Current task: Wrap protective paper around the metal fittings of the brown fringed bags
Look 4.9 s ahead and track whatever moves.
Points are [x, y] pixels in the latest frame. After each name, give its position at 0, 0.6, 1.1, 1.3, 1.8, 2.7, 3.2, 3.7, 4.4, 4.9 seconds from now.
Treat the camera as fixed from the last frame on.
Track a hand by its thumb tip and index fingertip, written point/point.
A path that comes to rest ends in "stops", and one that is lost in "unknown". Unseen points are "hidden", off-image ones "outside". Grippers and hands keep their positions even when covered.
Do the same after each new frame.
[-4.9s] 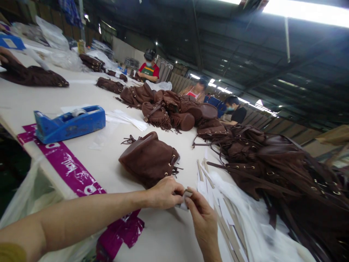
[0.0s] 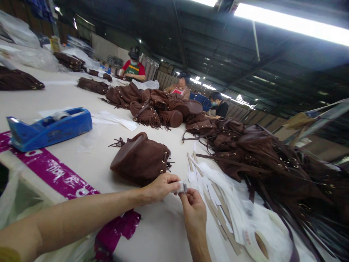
paper-wrapped bag strap: [182, 188] [182, 191] [182, 194] [179, 193] [176, 190] [179, 195] [179, 193] [177, 193] [186, 201] [90, 163]
left hand: [182, 187]/[181, 193] [183, 190]/[186, 194] [184, 192]/[188, 197] [183, 192]/[187, 198] [181, 196]/[181, 188] [177, 185]/[177, 187] [174, 184]/[175, 188] [172, 184]/[171, 186] [175, 209]/[181, 205] [134, 184]/[155, 177]
right hand: [181, 189]/[182, 191] [182, 192]/[188, 194] [183, 195]/[185, 199] [186, 199]/[185, 198] [186, 196]/[182, 204] [186, 196]/[181, 209] [182, 193]/[178, 204] [181, 193]/[174, 203] [183, 196]/[176, 203] unknown

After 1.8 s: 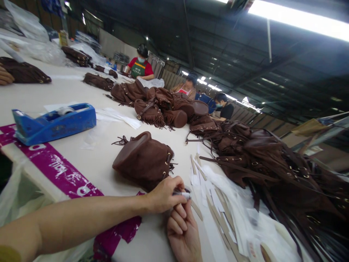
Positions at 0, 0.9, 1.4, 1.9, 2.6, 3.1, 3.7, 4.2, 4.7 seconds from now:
brown fringed bucket bag: [143, 160] [143, 160] [143, 160] [143, 160] [143, 160] [147, 164] [140, 147] [139, 135] [138, 137]
paper-wrapped bag strap: [182, 196] [184, 203] [184, 200] [181, 200] [191, 208] [92, 163] stops
long paper-wrapped bag strap: hidden hidden hidden hidden hidden [173, 161] [173, 161] [160, 162] [168, 170]
left hand: [184, 200]/[184, 193] [181, 189]/[180, 192] [177, 187]/[178, 192] [175, 187]/[174, 189] [178, 215]/[184, 210] [136, 185]/[158, 179] [132, 157]/[140, 155] [122, 145]/[138, 141] [160, 164]/[159, 168]
right hand: [190, 201]/[184, 210] [190, 202]/[184, 214] [186, 198]/[181, 209] stops

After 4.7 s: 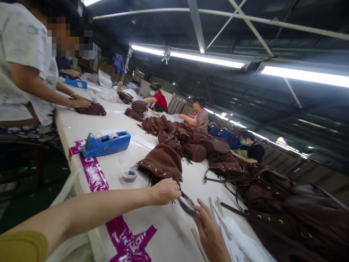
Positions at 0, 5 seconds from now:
long paper-wrapped bag strap: [187, 205] outside
left hand: [178, 196]/[176, 200] [189, 197]/[194, 198]
right hand: [196, 216]/[194, 209] outside

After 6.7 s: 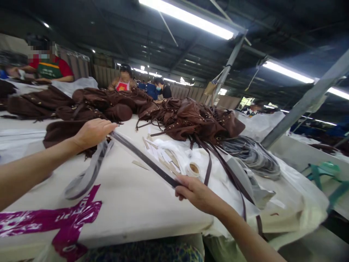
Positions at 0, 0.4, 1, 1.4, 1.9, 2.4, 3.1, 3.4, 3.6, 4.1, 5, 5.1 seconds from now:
long paper-wrapped bag strap: [143, 158] [105, 156] [102, 161] [106, 161] [106, 161] [109, 163] [110, 164] [110, 165] [108, 167] stops
left hand: [110, 130]/[116, 130] [125, 183]/[137, 179] [141, 194]/[138, 200] [146, 200]/[143, 203] [143, 198]/[141, 199] [143, 193]/[146, 199] [150, 192]/[151, 191] [150, 190]/[150, 190] [141, 208]/[142, 204] [140, 198]/[139, 199] [147, 193]/[153, 191] [148, 194]/[152, 191]
right hand: [176, 190]/[178, 196] [148, 191]/[145, 194] [168, 202]/[162, 211] [157, 192]/[158, 198] [154, 188]/[152, 195] [154, 190]/[150, 195] [153, 190]/[152, 196] [156, 191]/[150, 194] [157, 191]/[152, 197] [159, 195]/[155, 202] [150, 202]/[150, 205] [152, 199]/[151, 202]

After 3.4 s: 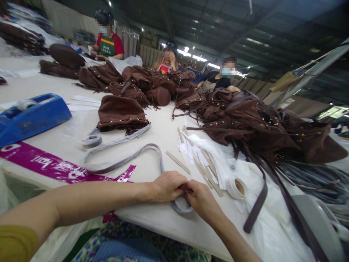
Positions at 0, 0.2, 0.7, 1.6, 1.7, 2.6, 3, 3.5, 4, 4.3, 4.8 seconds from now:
long paper-wrapped bag strap: [146, 148] [145, 150] [143, 147] [143, 149] [143, 149] [117, 172] [111, 177] [101, 178] [109, 167] [104, 184] [104, 178]
left hand: [183, 190]/[183, 189] [172, 207]/[174, 203] [172, 195]/[171, 195] [179, 192]/[186, 192] [179, 193]/[185, 192] [187, 204]/[189, 200] [187, 202]/[188, 200] [170, 189]/[173, 189] [178, 194]/[181, 198] [183, 204]/[183, 204] [178, 201]/[176, 202]
right hand: [189, 194]/[182, 194] [190, 194]/[184, 198] [192, 200]/[186, 206] [181, 203]/[182, 207] [184, 202]/[182, 204] [200, 203]/[192, 198] [194, 195]/[193, 200] [187, 192]/[183, 200] [189, 192]/[189, 197] [192, 195]/[194, 201] [187, 194]/[185, 196]

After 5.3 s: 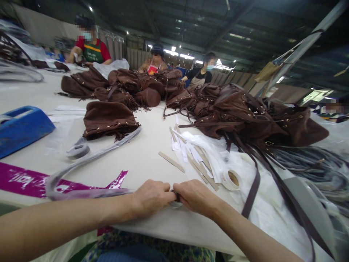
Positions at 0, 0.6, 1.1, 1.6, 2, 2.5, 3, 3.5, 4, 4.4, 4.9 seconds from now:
long paper-wrapped bag strap: [98, 194] [102, 196] [106, 195] [102, 196] [106, 203] [112, 196] [173, 179] [175, 181] [177, 185] stops
left hand: [167, 201]/[172, 200] [169, 200]/[172, 199] [168, 197]/[170, 196] [169, 195]/[171, 195] [173, 200]/[174, 200] [170, 194]/[171, 194] [170, 192]/[171, 193] [170, 197]/[173, 197] [170, 198]/[171, 199] [170, 198]/[173, 199] [172, 201]/[179, 197]
right hand: [180, 195]/[179, 197] [180, 190]/[178, 192] [179, 187]/[177, 189] [180, 188]/[180, 189] [182, 186]/[180, 186] [180, 183]/[178, 184] [179, 180]/[178, 181] [179, 182]/[177, 183] [180, 184]/[179, 185] [181, 184]/[180, 180] [181, 184]/[178, 185]

